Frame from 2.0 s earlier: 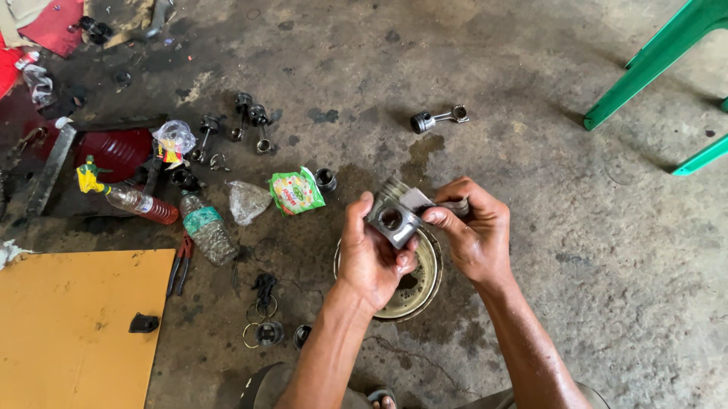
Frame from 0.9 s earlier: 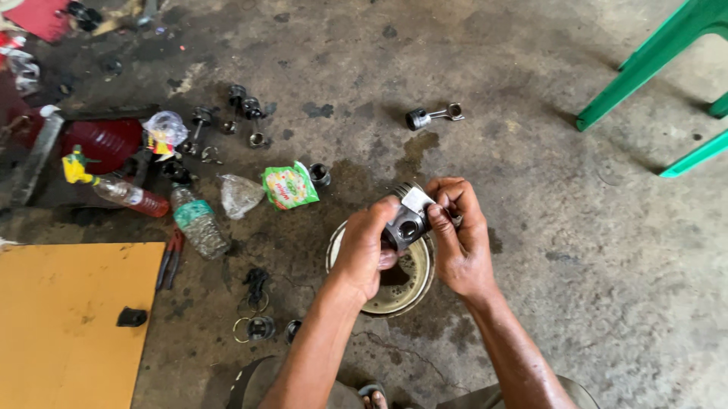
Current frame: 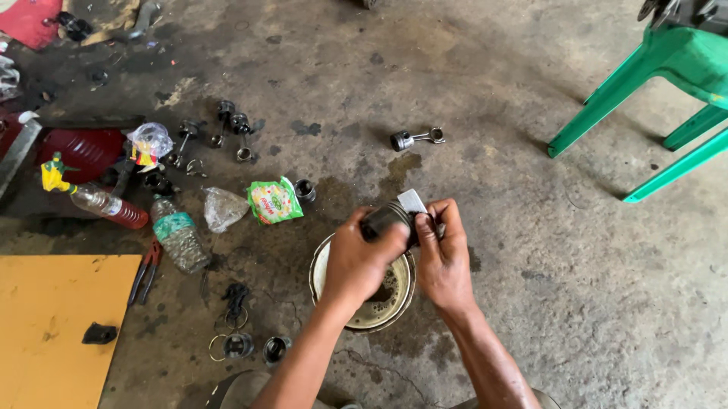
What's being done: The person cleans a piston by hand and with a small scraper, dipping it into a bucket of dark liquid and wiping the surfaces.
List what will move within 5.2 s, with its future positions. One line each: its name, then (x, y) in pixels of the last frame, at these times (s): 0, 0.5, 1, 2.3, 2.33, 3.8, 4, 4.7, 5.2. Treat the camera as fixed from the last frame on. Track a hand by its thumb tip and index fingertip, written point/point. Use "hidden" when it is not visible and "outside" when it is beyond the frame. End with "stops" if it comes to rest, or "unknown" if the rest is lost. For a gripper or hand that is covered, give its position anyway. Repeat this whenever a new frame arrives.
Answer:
grooved metal piston: (387, 223) (395, 232) (394, 243) (332, 196) (336, 194) (398, 207) (391, 212) (391, 221) (387, 223)
flat silver scraper blade: (412, 203) (419, 204) (405, 210) hidden hidden (480, 342) stops
dark curved piston ring piece: (439, 225) (450, 229) (435, 229) (396, 246) (397, 243) (466, 199) (465, 204) (422, 219) hidden
left hand: (402, 231)/(394, 227) (411, 247)/(400, 217) (412, 255)/(390, 217) (300, 192)/(342, 211) (301, 189)/(344, 213) (390, 199)/(400, 213) (383, 203)/(394, 218) (390, 213)/(394, 217) (386, 211)/(397, 224)
right hand: (421, 215)/(420, 224) (432, 216)/(425, 226) (418, 221)/(416, 230) (395, 237)/(405, 241) (396, 238)/(404, 242) (468, 202)/(454, 194) (477, 204)/(457, 197) (420, 228)/(419, 206) (407, 224)/(405, 206)

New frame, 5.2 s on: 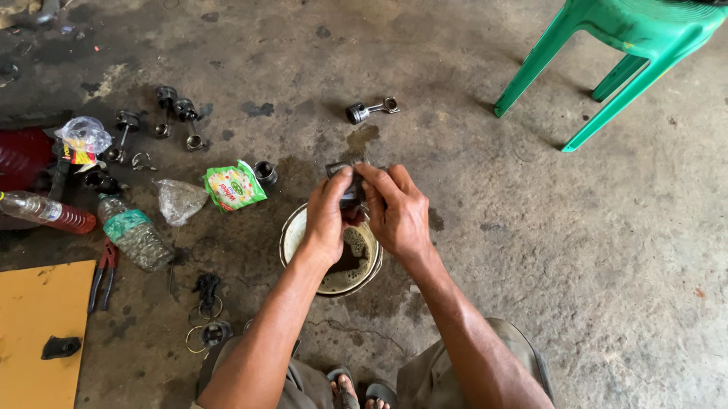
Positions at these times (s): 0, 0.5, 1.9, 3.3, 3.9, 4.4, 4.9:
grooved metal piston: (347, 185) (341, 182) (334, 169) (333, 169) (340, 167) (344, 171) (339, 182)
left hand: (345, 172)/(356, 186) (340, 171)/(347, 181) (332, 158)/(335, 170) (340, 166)/(332, 163) (336, 162)/(341, 165) (337, 161)/(345, 174) (344, 172)/(346, 172)
right hand: (367, 182)/(363, 164) (358, 175)/(356, 154) (362, 172)/(363, 150) (353, 164)/(362, 147) (353, 160)/(365, 171) (359, 167)/(379, 154) (359, 171)/(367, 171)

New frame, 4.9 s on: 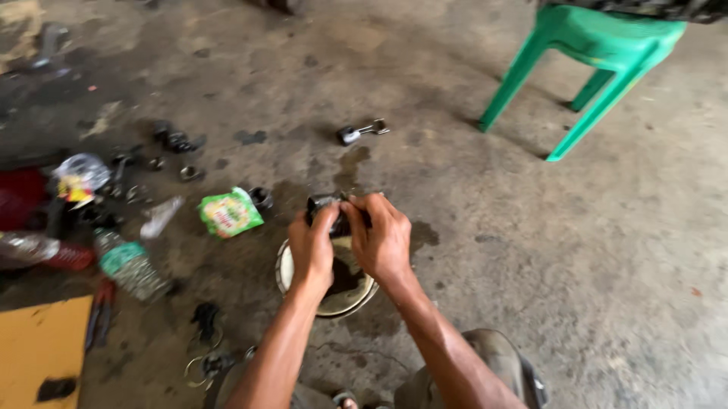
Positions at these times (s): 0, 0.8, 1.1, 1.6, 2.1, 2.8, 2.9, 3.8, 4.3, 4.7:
grooved metal piston: (328, 214) (345, 206) (333, 200) (340, 208) (341, 210) (341, 212) (345, 218) (364, 232) (341, 209) (344, 218)
left hand: (331, 205)/(334, 204) (338, 204)/(342, 200) (329, 195)/(337, 198) (342, 202)/(348, 204) (346, 206)/(350, 205) (352, 214)/(350, 205) (361, 227)/(349, 212) (372, 249)/(359, 225) (348, 207)/(350, 196) (354, 229)/(346, 210)
right hand: (346, 203)/(354, 203) (378, 199)/(376, 198) (360, 212)/(361, 192) (354, 211)/(355, 212) (360, 206)/(359, 210) (368, 203)/(368, 203) (367, 191)/(371, 191) (373, 193)/(374, 203) (357, 246)/(365, 190) (348, 251)/(351, 195)

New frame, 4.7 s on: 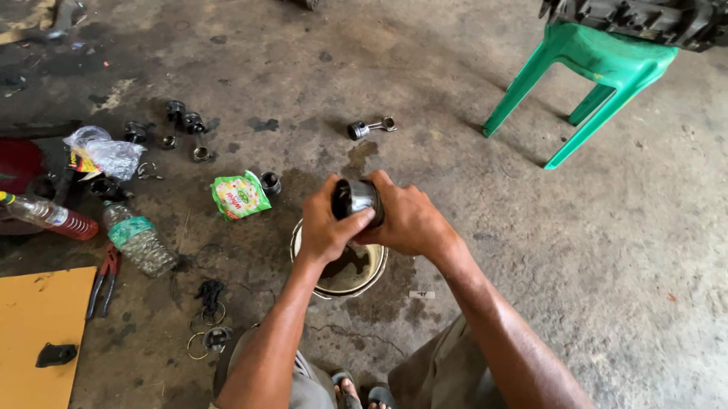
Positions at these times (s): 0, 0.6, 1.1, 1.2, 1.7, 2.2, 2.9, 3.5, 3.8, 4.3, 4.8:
grooved metal piston: (357, 202) (369, 210) (367, 211) (368, 206) (357, 203) (358, 209) (356, 207) (351, 204) (342, 199) (352, 199) (364, 202)
left hand: (367, 213)/(359, 196) (376, 225)/(365, 207) (377, 230)/(363, 203) (384, 227)/(365, 188) (361, 184)/(353, 194) (350, 178)/(358, 192) (348, 179)/(353, 191) (350, 181)/(344, 186) (331, 172)/(341, 187) (364, 190)/(349, 185) (366, 182)/(361, 187)
right hand: (358, 235)/(365, 182) (370, 248)/(366, 213) (373, 250)/(369, 215) (371, 233)/(371, 193) (372, 221)/(378, 178) (353, 233)/(368, 185) (367, 218)/(380, 179) (358, 231)/(369, 182) (361, 224)/(361, 189) (353, 239)/(368, 195) (383, 210)/(390, 171)

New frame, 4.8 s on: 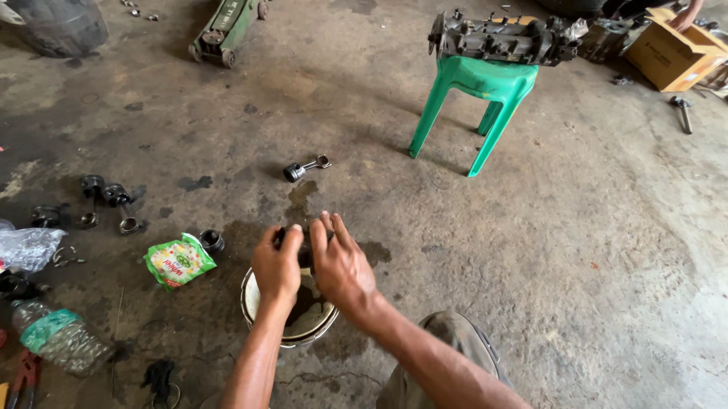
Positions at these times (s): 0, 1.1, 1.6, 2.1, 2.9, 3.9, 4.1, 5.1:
grooved metal piston: (300, 245) (291, 262) (287, 261) (284, 266) (280, 257) (298, 262) (297, 263) (292, 266)
dark curved piston ring piece: hidden hidden hidden hidden (327, 235) (317, 256) (315, 261) (315, 255)
left hand: (298, 226)/(295, 232) (296, 260)/(288, 242) (276, 240)/(277, 245) (270, 249)/(269, 238) (265, 247)/(259, 236) (283, 251)/(285, 245) (273, 249)/(284, 245) (274, 246)/(284, 249)
right hand: (319, 249)/(315, 212) (294, 300)/(287, 282) (298, 262)/(295, 227) (292, 286)/(299, 246) (333, 237)/(322, 237) (321, 241)/(327, 245) (312, 261)/(318, 256) (313, 257)/(318, 252)

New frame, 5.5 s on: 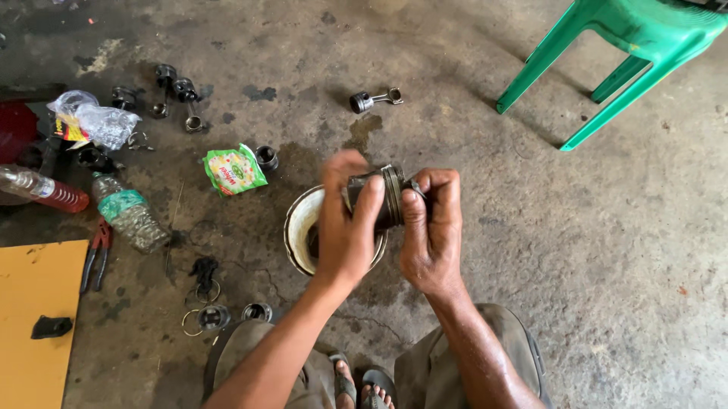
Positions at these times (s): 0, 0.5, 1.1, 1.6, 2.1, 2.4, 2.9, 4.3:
grooved metal piston: (378, 197) (369, 194) (380, 209) (387, 205) (374, 219) (374, 229) (372, 214) (384, 243)
dark curved piston ring piece: (416, 189) (413, 192) (416, 197) (414, 195) (400, 244) (411, 216) (418, 212) (399, 195)
left hand: (361, 174)/(362, 166) (378, 200)/(356, 170) (381, 195)/(375, 186) (389, 203)/(373, 183) (363, 197)/(367, 199) (386, 243)/(364, 199) (340, 179)/(379, 208) (363, 194)/(390, 199)
right hand: (413, 194)/(417, 194) (405, 201)/(417, 196) (407, 197)/(417, 199) (412, 193)/(423, 202) (380, 237)/(400, 232) (399, 216)/(410, 226) (419, 213)/(425, 209) (412, 196)/(419, 196)

